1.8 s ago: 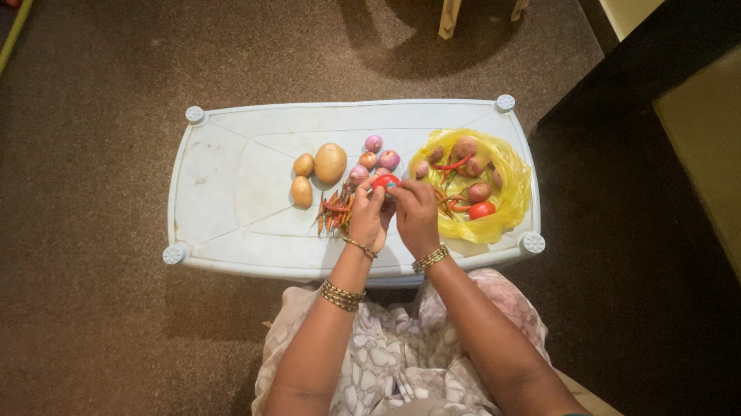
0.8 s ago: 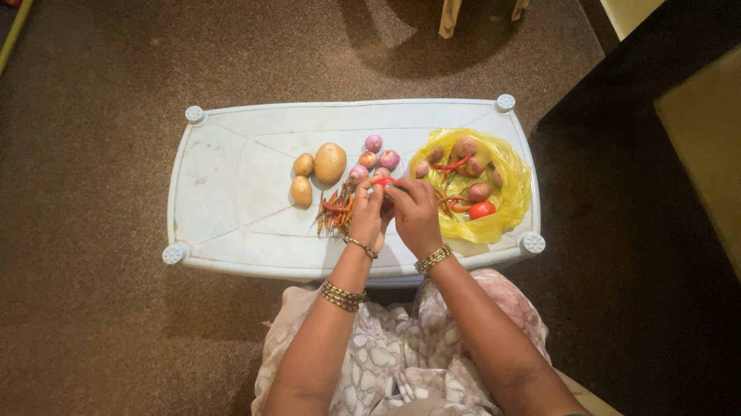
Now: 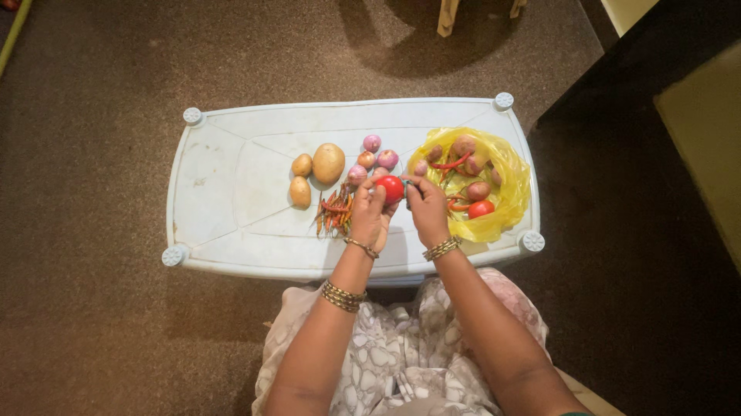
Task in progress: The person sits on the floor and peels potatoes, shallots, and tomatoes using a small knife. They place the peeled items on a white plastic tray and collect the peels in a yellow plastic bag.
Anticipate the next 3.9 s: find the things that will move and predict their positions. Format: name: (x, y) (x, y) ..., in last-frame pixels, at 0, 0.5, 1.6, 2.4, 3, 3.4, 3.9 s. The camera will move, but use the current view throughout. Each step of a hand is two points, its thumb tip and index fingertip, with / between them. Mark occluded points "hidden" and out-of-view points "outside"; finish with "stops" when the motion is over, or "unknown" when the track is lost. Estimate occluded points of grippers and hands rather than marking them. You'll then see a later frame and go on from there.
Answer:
red tomato: (389, 190) (385, 188) (383, 187) (387, 196) (396, 201) (401, 212) (400, 204)
small teal peeling tool: (406, 184) hidden (395, 190) (396, 187) (400, 190) (398, 195) (399, 197)
left hand: (380, 186)/(380, 177) (380, 186)/(381, 180) (371, 185)/(378, 177) (376, 187)/(379, 185) (399, 205)/(399, 188) (395, 202)/(397, 190) (398, 208)/(395, 189)
right hand: (407, 187)/(401, 180) (396, 197)/(391, 185) (400, 193)/(398, 183) (399, 193)/(394, 183) (407, 192)/(400, 182) (406, 201)/(400, 193) (413, 206)/(405, 196)

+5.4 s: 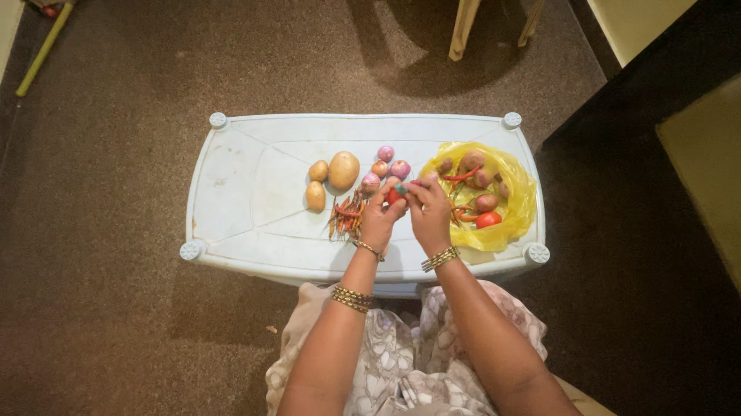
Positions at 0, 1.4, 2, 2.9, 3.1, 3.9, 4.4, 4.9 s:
red tomato: (396, 198) (399, 197) (412, 207) (404, 208) (408, 205) (399, 205) (399, 199) (394, 200)
small teal peeling tool: (401, 190) (409, 190) (419, 193) (410, 195) (422, 194) (402, 200) (415, 192) (398, 197)
left hand: (403, 201)/(398, 182) (394, 196)/(396, 184) (413, 214)/(410, 189) (403, 208)/(402, 194) (408, 211)/(404, 192) (399, 208)/(398, 192) stops
right hand: (408, 195)/(406, 186) (416, 197)/(413, 189) (428, 196)/(422, 192) (419, 199)/(413, 193) (423, 198)/(416, 194) (408, 202)/(404, 196) (416, 197)/(414, 192) (403, 203)/(400, 197)

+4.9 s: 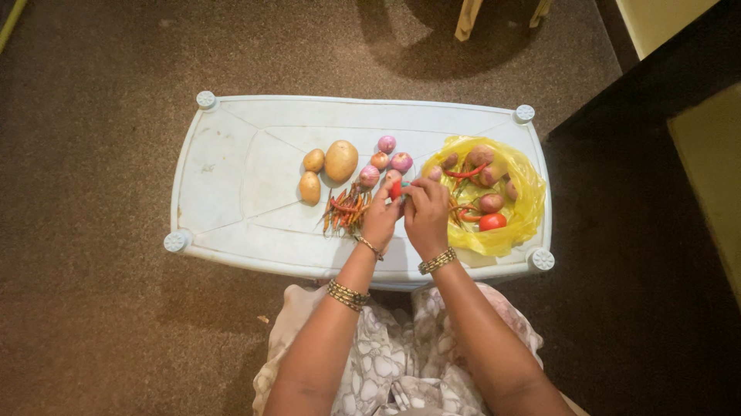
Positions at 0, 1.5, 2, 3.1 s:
red tomato: (398, 192) (415, 203) (393, 187) (393, 194)
small teal peeling tool: (404, 191) (423, 185) (390, 199) (404, 193)
left hand: (401, 199)/(398, 177) (408, 201)/(413, 186) (383, 185)/(388, 179) (388, 188)/(395, 177)
right hand: (409, 197)/(406, 191) (429, 186)/(421, 182) (395, 202)/(393, 190) (409, 199)/(408, 189)

